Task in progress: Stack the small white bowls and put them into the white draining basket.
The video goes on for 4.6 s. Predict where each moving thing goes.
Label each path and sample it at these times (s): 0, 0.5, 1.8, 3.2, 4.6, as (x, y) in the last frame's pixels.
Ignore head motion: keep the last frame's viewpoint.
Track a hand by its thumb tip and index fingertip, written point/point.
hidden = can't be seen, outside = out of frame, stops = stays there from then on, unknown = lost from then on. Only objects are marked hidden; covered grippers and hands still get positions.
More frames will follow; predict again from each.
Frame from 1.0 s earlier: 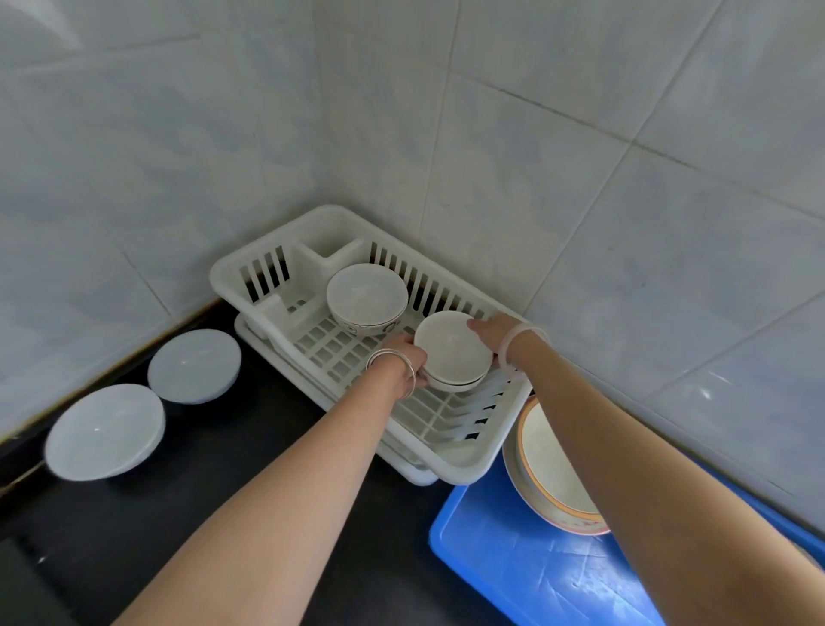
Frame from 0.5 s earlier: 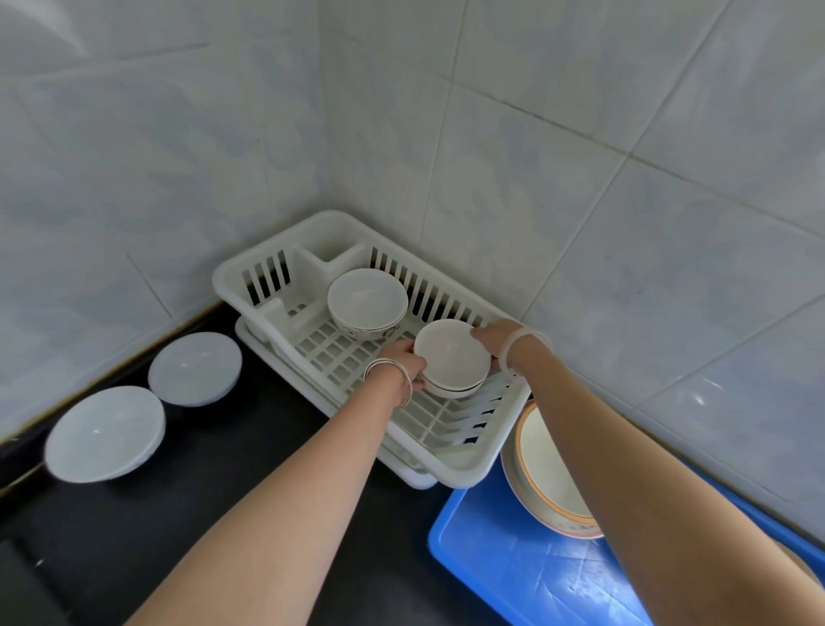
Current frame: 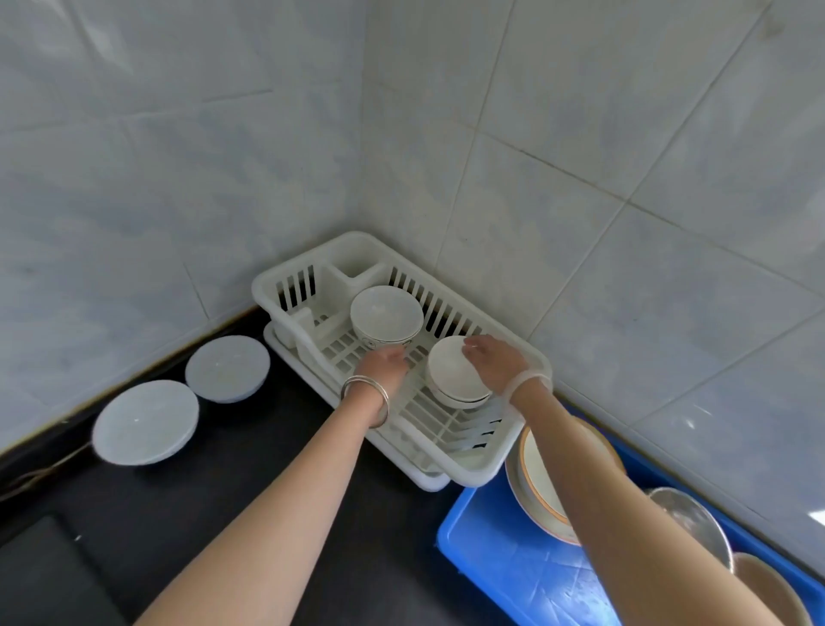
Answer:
small white bowl: (228, 369) (228, 369) (166, 401) (328, 319) (396, 370)
wide white bowl: (146, 422) (146, 422) (151, 440) (333, 335) (394, 379)
left hand: (401, 357)/(407, 341) (166, 428)/(149, 401) (86, 437)/(105, 427) (286, 345)/(286, 319) (372, 353)/(374, 351)
right hand: (467, 343)/(463, 338) (271, 391)/(277, 382) (198, 395)/(194, 397) (360, 336)/(358, 316) (417, 387)/(417, 397)

